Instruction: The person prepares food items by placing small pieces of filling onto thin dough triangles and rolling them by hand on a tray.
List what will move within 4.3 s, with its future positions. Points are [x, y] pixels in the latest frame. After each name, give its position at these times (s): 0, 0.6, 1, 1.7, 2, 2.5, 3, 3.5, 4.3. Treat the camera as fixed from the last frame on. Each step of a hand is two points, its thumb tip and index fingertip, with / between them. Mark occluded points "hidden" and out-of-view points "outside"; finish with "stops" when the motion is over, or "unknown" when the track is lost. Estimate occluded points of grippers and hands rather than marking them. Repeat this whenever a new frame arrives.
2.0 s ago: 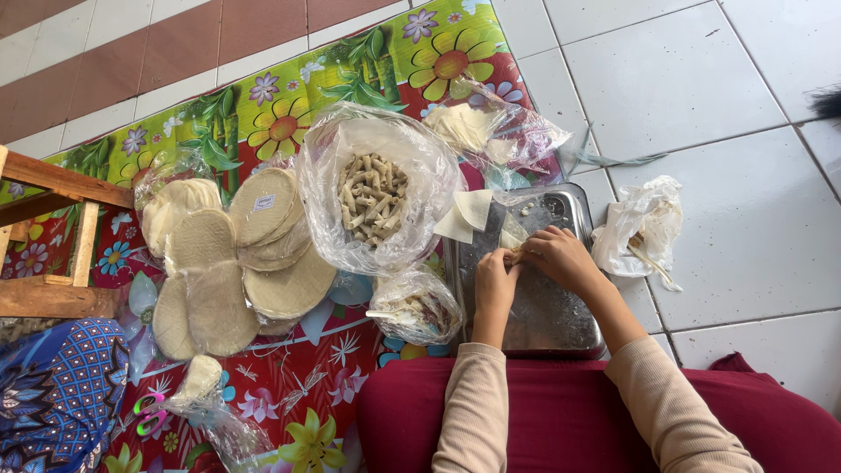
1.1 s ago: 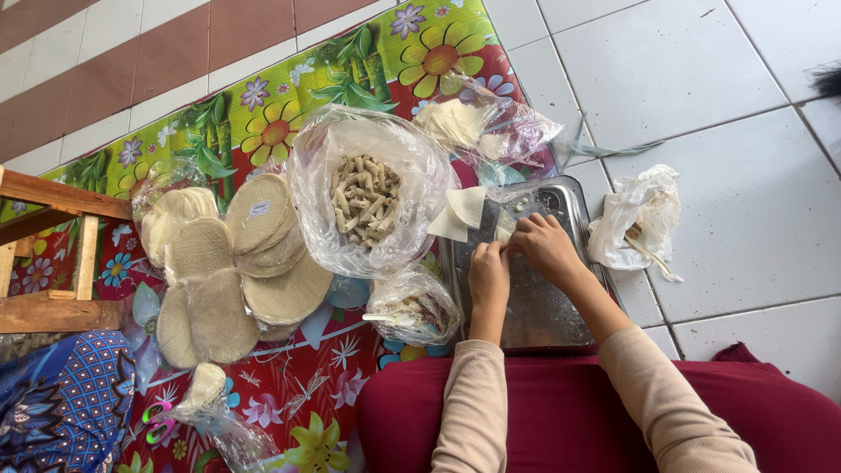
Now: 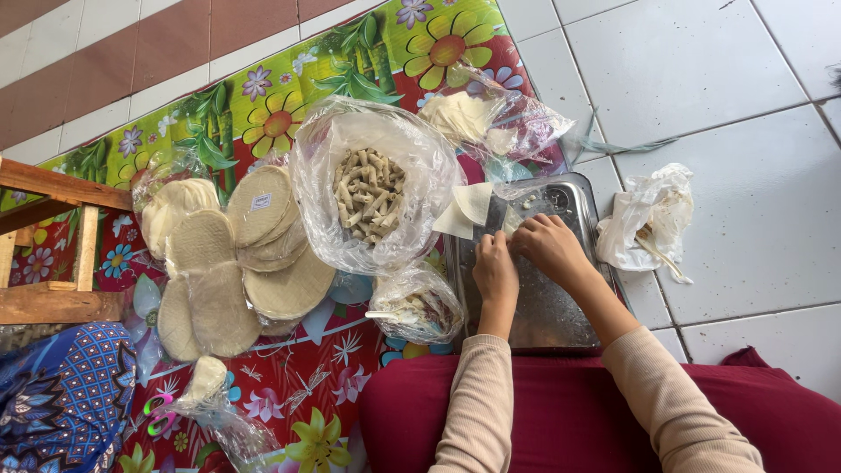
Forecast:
thin dough triangle wrapper: hidden hidden hidden [515, 242] [515, 242] [515, 242] [532, 239] [526, 271] [515, 274]
small wooden spoon: [660, 254] [660, 254] [660, 254] [660, 254] [660, 254] [651, 252] [657, 244] [677, 232] [532, 285]
left hand: [506, 248]/[505, 241] [502, 245]/[501, 237] [500, 243]/[501, 235] [503, 231]/[498, 222] [479, 214]/[487, 221] [479, 232]/[471, 233] [527, 237]/[521, 233] [513, 275]/[508, 263] [502, 279]/[490, 271]
right hand: [517, 247]/[516, 241] [514, 243]/[514, 235] [512, 236]/[512, 227] [520, 237]/[513, 225] [553, 221]/[551, 192] [657, 259]/[667, 254] [679, 246]/[668, 241] [717, 242]/[704, 235] [555, 295]/[542, 278]

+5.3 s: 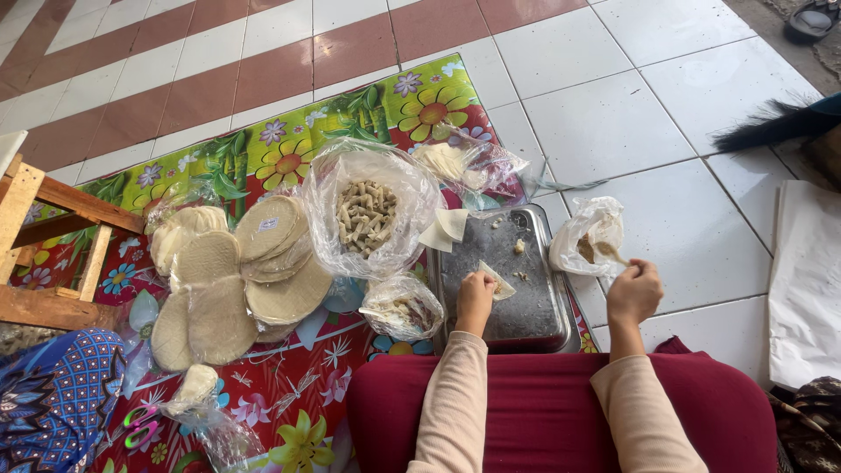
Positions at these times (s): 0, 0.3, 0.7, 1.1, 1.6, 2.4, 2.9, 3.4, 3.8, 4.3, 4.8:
thin dough triangle wrapper: [495, 282] [494, 281] [492, 276] [488, 271] [484, 270] [488, 263] [488, 261] [487, 262] [484, 261] [484, 254] [391, 201]
small wooden spoon: [616, 256] [596, 257] [607, 260] stops
left hand: [493, 282]/[490, 280] [493, 288]/[490, 282] [492, 289]/[486, 282] [485, 284]/[486, 281] [491, 275]/[483, 278] [485, 273]/[480, 269] [486, 272]/[482, 271] [486, 268]/[481, 271] [486, 269]/[481, 268] [486, 264]/[481, 257] [397, 214]/[384, 214]
right hand: [633, 269]/[627, 264] [595, 264]/[595, 248] [503, 289]/[511, 286] [497, 302]/[492, 287] [494, 275]/[495, 273] [493, 280]/[494, 279] [492, 276]/[495, 274] [491, 273]/[492, 270] [491, 272]/[492, 265] [489, 252]/[492, 239] [622, 236]/[620, 231]

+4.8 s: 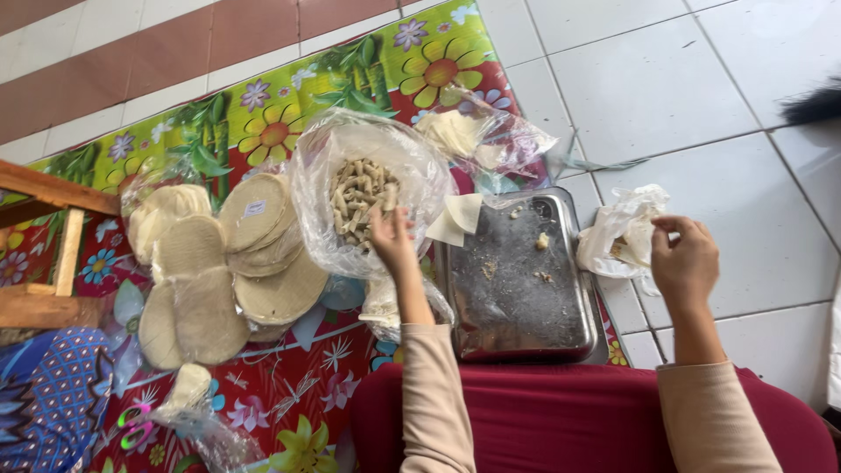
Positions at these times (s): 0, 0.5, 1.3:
thin dough triangle wrapper: [464, 210] [467, 211] [500, 239]
left hand: [398, 209]/[385, 207] [464, 222]/[449, 214] [490, 242]/[485, 238]
right hand: [660, 233]/[657, 226] [627, 238]/[621, 230] [561, 267]/[545, 270]

